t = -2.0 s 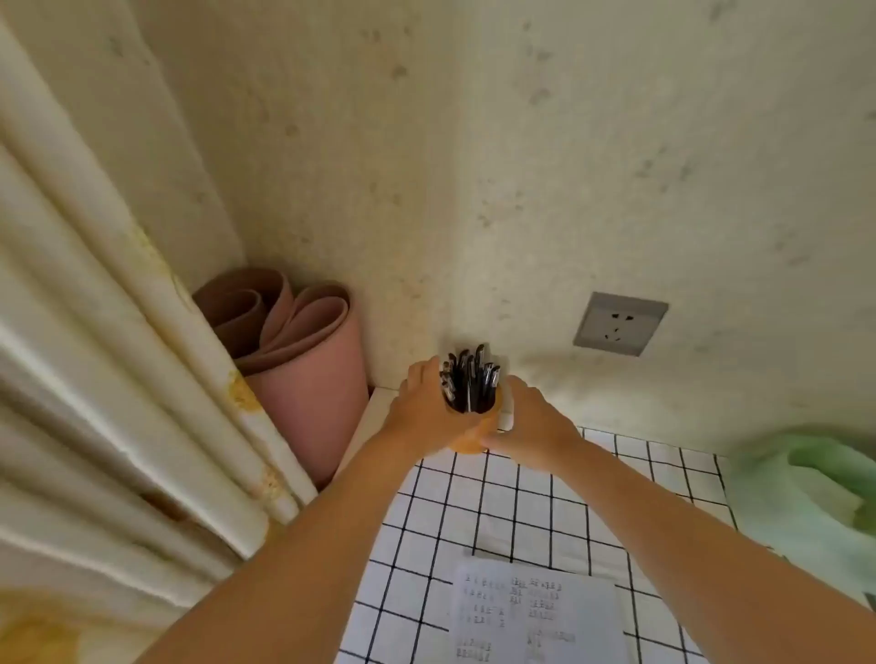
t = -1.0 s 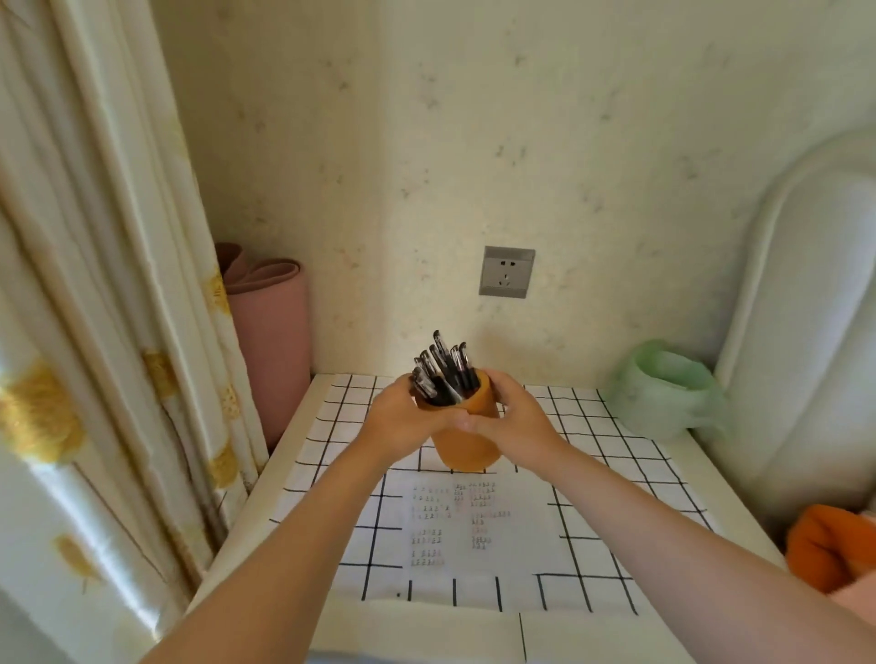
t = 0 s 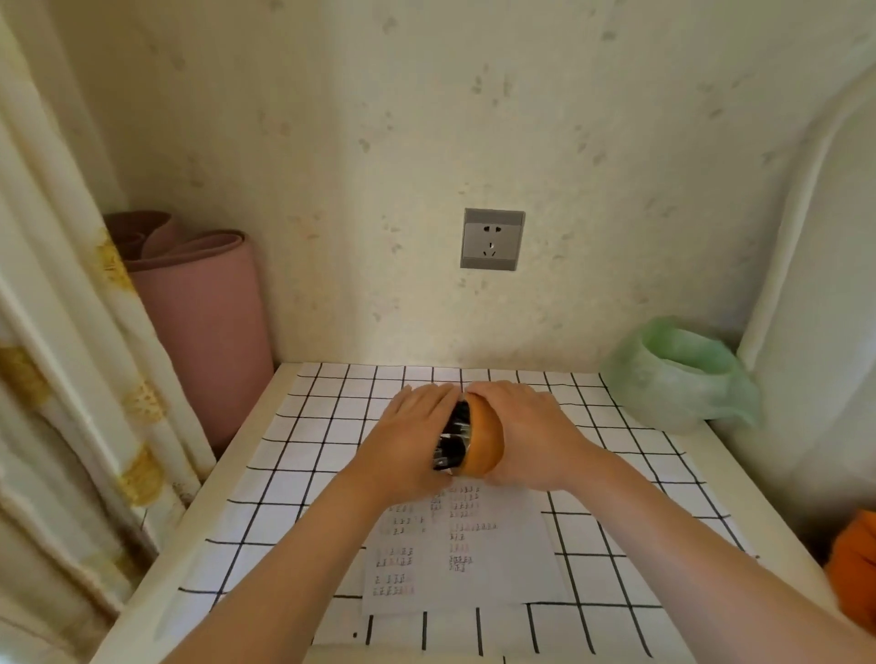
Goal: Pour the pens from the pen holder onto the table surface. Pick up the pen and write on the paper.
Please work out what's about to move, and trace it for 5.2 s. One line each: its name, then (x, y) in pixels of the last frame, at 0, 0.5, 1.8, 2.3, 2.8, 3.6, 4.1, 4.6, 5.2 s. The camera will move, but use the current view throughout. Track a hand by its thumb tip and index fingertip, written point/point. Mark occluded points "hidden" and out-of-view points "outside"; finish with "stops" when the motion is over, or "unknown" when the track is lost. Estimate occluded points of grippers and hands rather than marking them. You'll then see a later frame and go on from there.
orange pen holder: (486, 438) (510, 428) (597, 417) (544, 408) (414, 368) (382, 366) stops
bunch of gel pens: (452, 437) (458, 439) (457, 451) (461, 462) (461, 462) (461, 462) (461, 462) (458, 455) (449, 450)
left hand: (458, 474)/(461, 385) (425, 448)/(431, 426) (522, 459)/(534, 415) (492, 410)/(496, 364) (384, 364)/(374, 340) (383, 364)/(351, 334) (370, 371)/(334, 336) (434, 502)/(402, 419) (449, 488)/(444, 419)
right hand: (461, 473)/(463, 386) (506, 457)/(479, 391) (626, 436)/(576, 373) (527, 441)/(559, 348) (387, 383)/(429, 323) (386, 377)/(412, 337) (406, 372)/(424, 337) (498, 479)/(503, 406) (484, 451)/(473, 405)

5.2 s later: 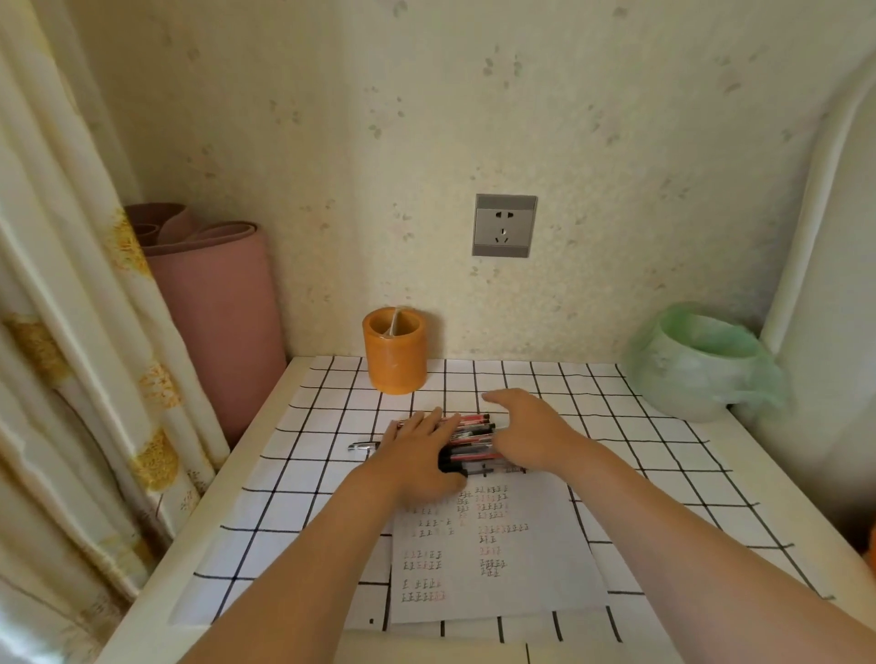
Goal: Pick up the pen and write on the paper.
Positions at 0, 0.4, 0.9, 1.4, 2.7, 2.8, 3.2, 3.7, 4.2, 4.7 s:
bunch of gel pens: (463, 444) (459, 439) (426, 439) (407, 441) (350, 450) (347, 450) (360, 450) (337, 463) (331, 466) (331, 466)
white paper with writing: (490, 544) (490, 544) (490, 544) (490, 544) (557, 498) (548, 496) (510, 507) stops
grey retractable pen: hidden hidden hidden hidden hidden hidden hidden (414, 441) (419, 407) hidden
left hand: (464, 476)/(458, 407) (449, 456)/(442, 401) (432, 460)/(426, 404) (410, 457)/(409, 406) (463, 465)/(470, 427) (439, 464)/(444, 414) (408, 466)/(412, 423) (389, 475)/(385, 422) (386, 411)/(396, 407) (440, 460)/(450, 437)
right hand: (500, 439)/(487, 394) (518, 438)/(497, 414) (529, 436)/(504, 424) (499, 429)/(477, 424) (511, 494)/(498, 452) (502, 493)/(488, 453) (442, 437)/(422, 423) (444, 434)/(427, 424) (456, 412)/(433, 395) (477, 365)/(517, 407)

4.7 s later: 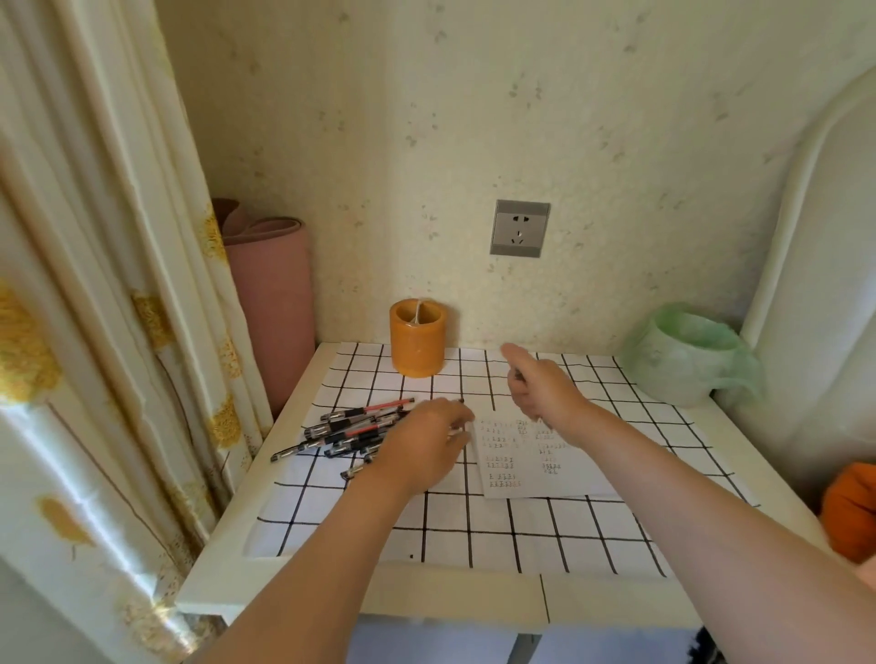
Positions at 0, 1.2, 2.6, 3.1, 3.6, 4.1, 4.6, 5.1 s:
grey retractable pen: hidden (573, 427) (548, 438) (548, 442) (548, 441) (549, 444) (572, 423) (590, 414)
left hand: (467, 427)/(474, 409) (485, 488)/(492, 433) (497, 480)/(503, 443) (496, 481)/(502, 445) (496, 481)/(502, 444) (497, 480)/(502, 445) (497, 481)/(502, 442) (571, 478)/(558, 430)
right hand: (502, 347)/(536, 381) (554, 419)/(533, 421) (510, 456)/(525, 460) (511, 459)/(527, 462) (512, 462)/(527, 463) (509, 465)/(524, 466) (527, 430)/(526, 423) (611, 370)/(623, 415)

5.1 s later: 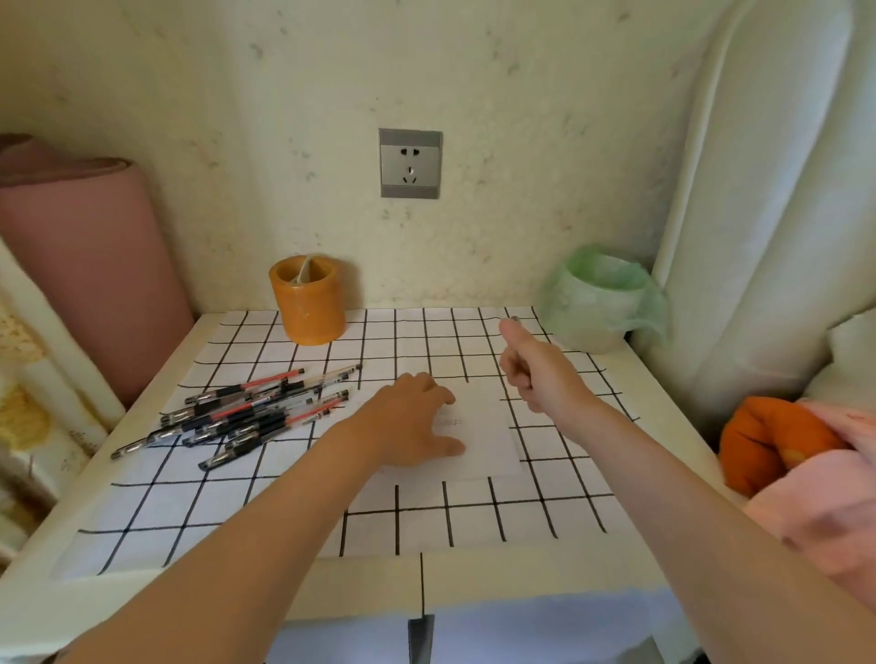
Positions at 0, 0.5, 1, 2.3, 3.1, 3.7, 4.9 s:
bunch of gel pens: (246, 415) (246, 415) (246, 415) (257, 416) (214, 414) stops
grey retractable pen: (474, 371) (493, 360) (400, 342) (378, 336) stops
clear gel pen with black grip: hidden hidden hidden (299, 376) (391, 385) (435, 396) (448, 381)
clear pen cap with black clip: hidden hidden hidden hidden (340, 386) (379, 393) (374, 427)
left hand: (466, 442)/(457, 391) (473, 443)/(469, 398) (337, 385)/(333, 350) (269, 402)/(275, 368) (344, 393)/(350, 387) (386, 396)/(387, 395) (384, 443)/(392, 401)
right hand: (498, 319)/(514, 369) (486, 355)/(499, 379) (426, 346)/(403, 336) (330, 364)/(326, 365) (388, 391)/(374, 374) (392, 394)/(396, 405) (421, 398)/(400, 401)

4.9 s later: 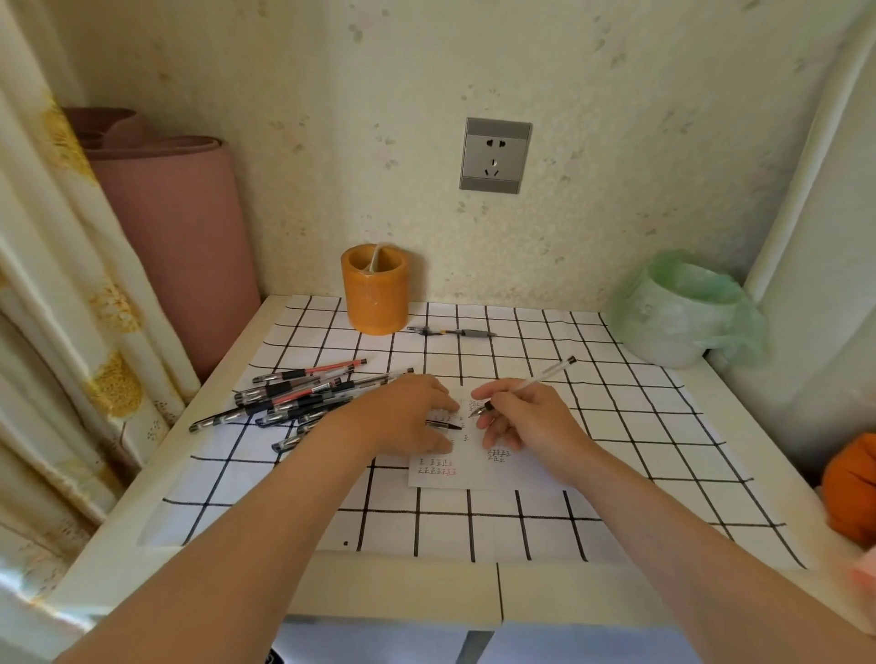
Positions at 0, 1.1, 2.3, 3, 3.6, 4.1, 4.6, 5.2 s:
clear gel pen with black grip: (524, 385) (528, 412) (527, 415) (534, 389) (507, 392) (495, 395) (492, 396) (453, 348)
clear pen cap with black clip: (442, 424) (444, 428) (445, 428) (450, 429) (435, 394) (447, 397) (448, 399) (430, 345)
left hand: (453, 443)/(460, 400) (453, 447)/(465, 404) (451, 447)/(473, 405) (452, 427)/(459, 392) (430, 379)/(437, 386) (446, 386)/(456, 388) (456, 372)/(455, 397) (345, 391)/(349, 371)
right hand: (494, 400)/(473, 401) (478, 430)/(492, 430) (475, 434)/(491, 436) (509, 390)/(488, 367) (496, 394)/(478, 386) (481, 394)/(462, 385) (432, 397)/(465, 420) (460, 357)/(436, 338)

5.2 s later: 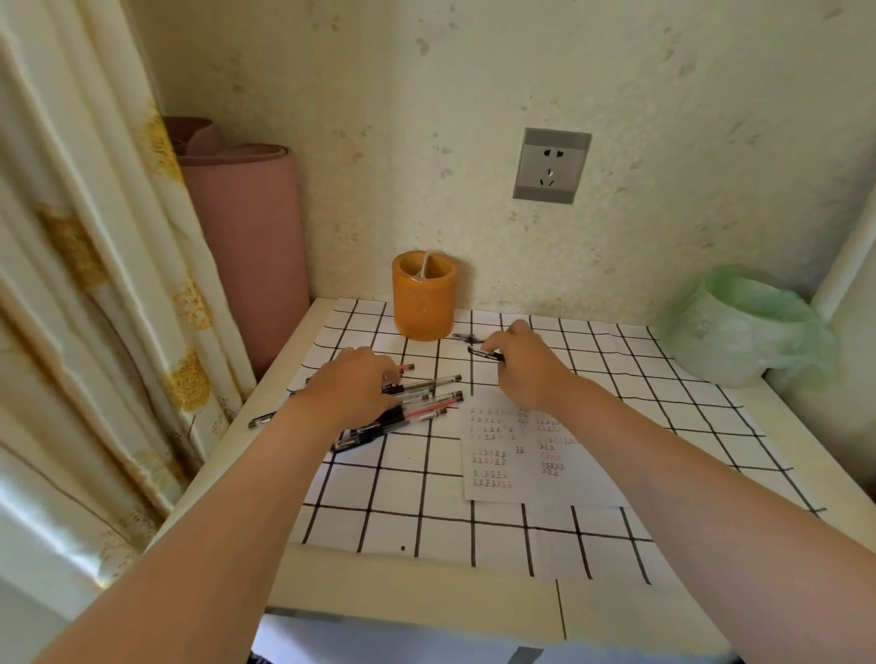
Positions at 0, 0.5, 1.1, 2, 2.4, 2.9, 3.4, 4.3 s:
clear gel pen with black grip: (504, 357) (478, 354) (497, 356) stops
red gel pen with black grip: hidden hidden (401, 379) (530, 423) (548, 418) (547, 411) (573, 404) (589, 423)
clear pen cap with black clip: (479, 353) (454, 354) stops
clear pen cap with black clip: hidden hidden hidden (485, 414) (504, 412) (494, 413) (492, 435) (500, 431)
left hand: (396, 395)/(399, 376) (369, 392)/(381, 384) (382, 396)/(381, 369) (497, 420)/(495, 415) (516, 418)/(517, 412) (484, 407)/(489, 401) (482, 435)/(501, 416) (513, 462)/(526, 413)
right hand: (509, 366)/(484, 346) (471, 351)/(452, 329) (404, 384)/(393, 380) (492, 423)/(491, 428) (524, 411)/(526, 423) (544, 409)/(528, 395) (545, 411)/(532, 399) (535, 439)/(549, 444)

